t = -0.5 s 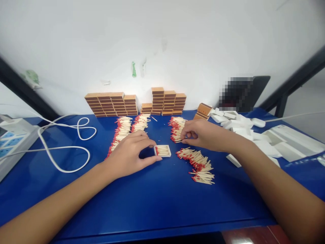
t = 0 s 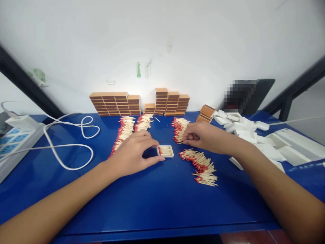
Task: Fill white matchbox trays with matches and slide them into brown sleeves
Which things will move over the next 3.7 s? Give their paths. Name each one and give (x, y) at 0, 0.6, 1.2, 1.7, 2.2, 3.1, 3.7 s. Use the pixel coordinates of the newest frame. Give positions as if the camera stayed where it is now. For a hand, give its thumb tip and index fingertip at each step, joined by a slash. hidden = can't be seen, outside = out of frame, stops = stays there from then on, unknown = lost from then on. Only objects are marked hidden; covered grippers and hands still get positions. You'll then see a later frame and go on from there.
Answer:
red-tipped wooden match: (180, 142) (181, 142) (165, 151) hidden hidden hidden hidden
right hand: (186, 141)/(187, 144) (185, 143)/(188, 145) (169, 152)/(170, 155) (187, 137)/(185, 140) (184, 141)/(186, 143) (189, 143)/(191, 144) (188, 144)/(189, 147)

